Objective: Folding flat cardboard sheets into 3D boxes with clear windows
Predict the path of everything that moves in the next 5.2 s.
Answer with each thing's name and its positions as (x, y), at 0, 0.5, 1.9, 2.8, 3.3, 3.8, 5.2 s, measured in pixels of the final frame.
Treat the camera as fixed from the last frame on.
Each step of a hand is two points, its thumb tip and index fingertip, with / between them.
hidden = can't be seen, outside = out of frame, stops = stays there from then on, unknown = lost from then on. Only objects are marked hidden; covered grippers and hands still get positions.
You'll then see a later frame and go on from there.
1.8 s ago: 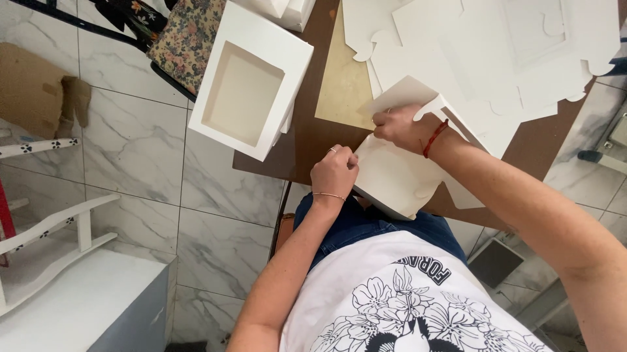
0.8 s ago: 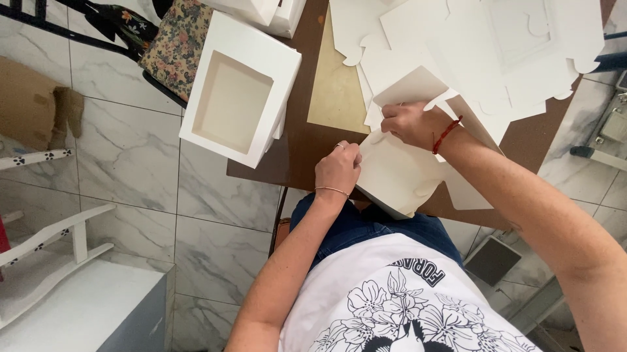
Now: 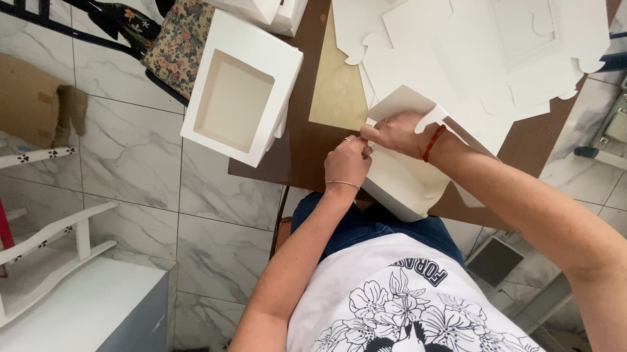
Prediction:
small white window box: (413, 161) (421, 161) (419, 179) (421, 149) (416, 151) (412, 137) (383, 155)
left hand: (363, 154)/(364, 157) (366, 155)/(361, 158) (422, 141)/(413, 153) (440, 159)/(438, 160) (471, 206)/(448, 168) (449, 167)/(444, 161) (431, 139)/(424, 134)
right hand: (389, 133)/(374, 132) (380, 161)/(375, 159) (452, 141)/(450, 147) (474, 158)/(476, 146) (480, 155)/(478, 155) (491, 143)/(487, 139) (448, 140)/(450, 133)

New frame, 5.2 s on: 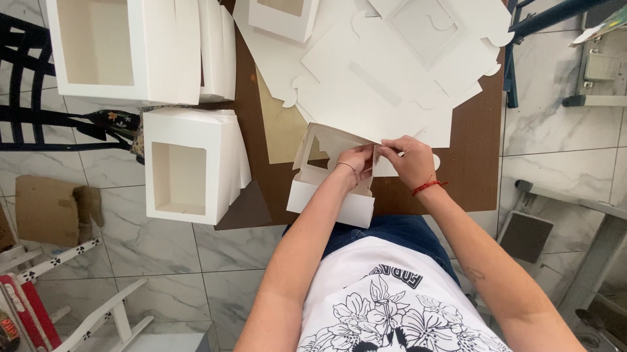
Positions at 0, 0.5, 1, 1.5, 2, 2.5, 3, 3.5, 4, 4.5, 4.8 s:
small white window box: (335, 176) (332, 187) (342, 182) (334, 176) (326, 189) (323, 188) (323, 187) (319, 193) (308, 188) (293, 200) (295, 200)
left hand: (375, 149)/(372, 144) (370, 158)/(357, 154) (321, 153)/(313, 134) (292, 193)/(293, 146) (295, 207)/(312, 199) (298, 210)/(311, 201) (371, 219)/(372, 188) (303, 201)/(274, 182) (296, 207)/(270, 186) (290, 219)/(261, 205) (290, 217)/(266, 209)
right hand: (381, 148)/(381, 142) (373, 175)/(388, 143) (385, 175)/(386, 151) (395, 178)/(383, 137) (373, 200)/(360, 194) (367, 210)/(354, 197) (366, 193)/(372, 173) (351, 194)/(365, 178) (350, 199)/(359, 174) (330, 210)/(342, 185) (331, 205)/(346, 191)

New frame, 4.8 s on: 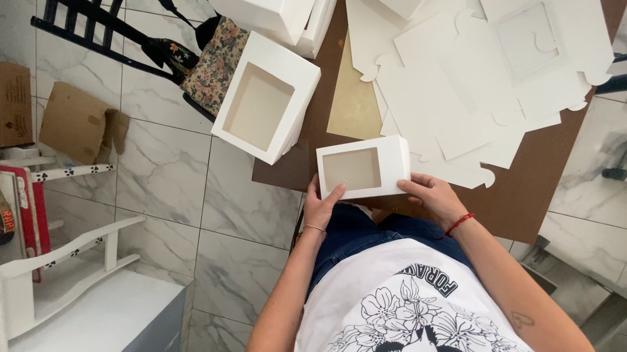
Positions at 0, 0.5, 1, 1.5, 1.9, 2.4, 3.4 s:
small white window box: (362, 168) (370, 168) (369, 168) (369, 174) (348, 188) (283, 169) (305, 168)
flat white die-cut cardboard sheet with window: (495, 70) (495, 70) (495, 70) (495, 70) (495, 70) (495, 70) (564, 68)
left hand: (347, 185)/(317, 173) (353, 184)/(324, 167) (356, 188)/(326, 167) (355, 213)/(362, 217) (316, 199)/(305, 189) (253, 179)/(228, 179) (441, 196)/(442, 186)
right hand: (397, 184)/(407, 177) (405, 183)/(407, 182) (404, 185)/(406, 172) (407, 184)/(408, 177) (382, 206)/(388, 199) (335, 183)/(333, 176) (564, 133)/(567, 143)

